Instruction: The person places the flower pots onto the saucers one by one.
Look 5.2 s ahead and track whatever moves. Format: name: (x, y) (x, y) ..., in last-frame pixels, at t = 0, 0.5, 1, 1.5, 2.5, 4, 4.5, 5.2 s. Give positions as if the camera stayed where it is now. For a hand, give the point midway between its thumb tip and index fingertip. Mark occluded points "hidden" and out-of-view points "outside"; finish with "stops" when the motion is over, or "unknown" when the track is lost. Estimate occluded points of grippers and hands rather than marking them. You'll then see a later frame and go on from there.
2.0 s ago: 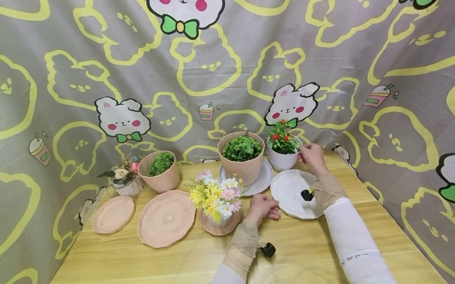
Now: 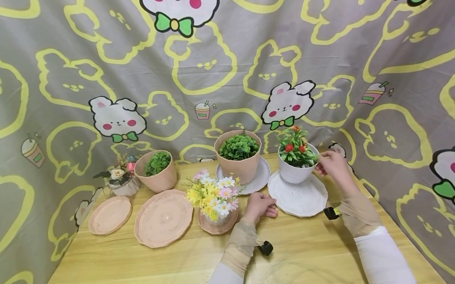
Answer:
white pot with red flowers: (296, 163) (300, 167) (303, 172) (302, 176) (300, 178) (298, 181) stops
left hand: (276, 202) (276, 202) (276, 202) (276, 203) (276, 202) (282, 192) (284, 185) (272, 177)
right hand: (321, 157) (324, 163) (327, 167) (326, 170) (327, 173) (331, 167) (338, 165) (331, 158)

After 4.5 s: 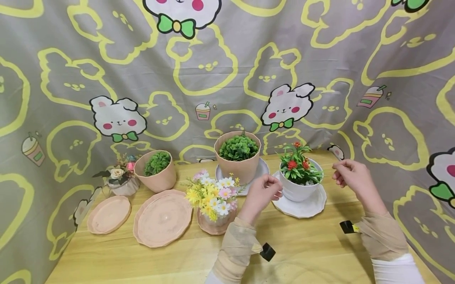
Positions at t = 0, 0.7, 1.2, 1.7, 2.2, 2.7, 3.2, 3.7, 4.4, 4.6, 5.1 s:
left hand: (283, 186) (272, 178) (248, 174) (219, 176) (192, 180) (167, 181) (142, 183) (123, 188) (107, 197) (103, 200) (101, 203)
right hand: (337, 166) (330, 160) (323, 156) (322, 152) (312, 148) (302, 148) (288, 148) (273, 148) (246, 155) (238, 158) (219, 167)

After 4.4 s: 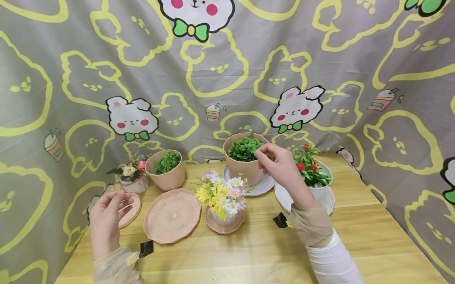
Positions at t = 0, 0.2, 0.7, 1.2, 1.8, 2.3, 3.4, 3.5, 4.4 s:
left hand: (122, 192) (117, 195) (115, 198) (118, 200) (122, 203) (127, 206) stops
right hand: (256, 155) (248, 157) (230, 165) (214, 181) (199, 207) (188, 230) (187, 237) stops

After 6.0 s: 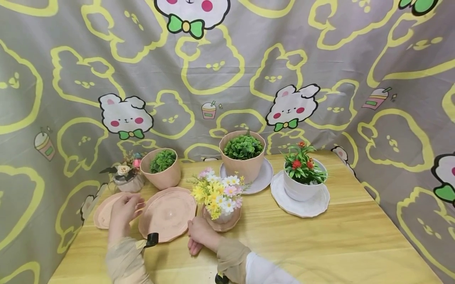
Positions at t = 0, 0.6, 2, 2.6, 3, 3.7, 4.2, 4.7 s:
left hand: (137, 197) (140, 176) (143, 175) (142, 173) (142, 173) (140, 172) (137, 175) (132, 182)

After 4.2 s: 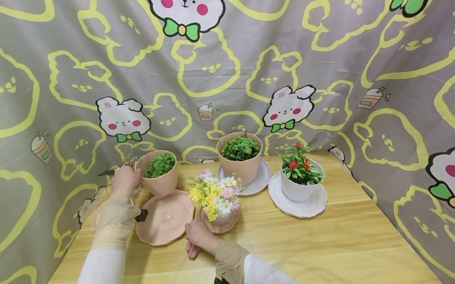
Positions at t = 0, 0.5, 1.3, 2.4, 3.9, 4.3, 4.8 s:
smaller peach pot with green plant: (158, 174) (156, 179) (153, 192) (156, 202) stops
left hand: (135, 177) (130, 184) (125, 197) (128, 210) (120, 206) (122, 215) (133, 232)

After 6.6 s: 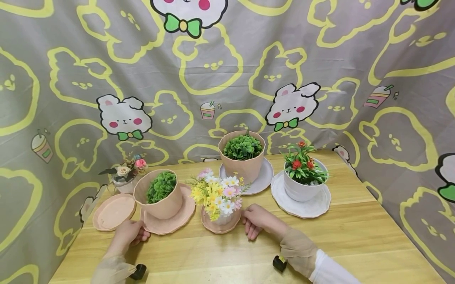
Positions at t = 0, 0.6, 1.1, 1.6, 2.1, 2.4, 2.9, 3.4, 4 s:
smaller peach pot with green plant: (159, 194) (159, 187) (159, 183) stops
large peach saucer: (168, 209) (168, 202) (167, 198) stops
white pot with yellow, pink and white daisies: (218, 199) (218, 199) (211, 195) (206, 189) stops
small peach saucer: (221, 217) (220, 217) (214, 212) (210, 207) stops
left hand: (143, 231) (145, 221) (145, 215) (145, 212) (138, 213) (128, 213) (105, 214) (92, 221) (91, 228)
right hand: (243, 221) (240, 219) (233, 214) (228, 210) (227, 209) (228, 211) (223, 220) (215, 229) (208, 234)

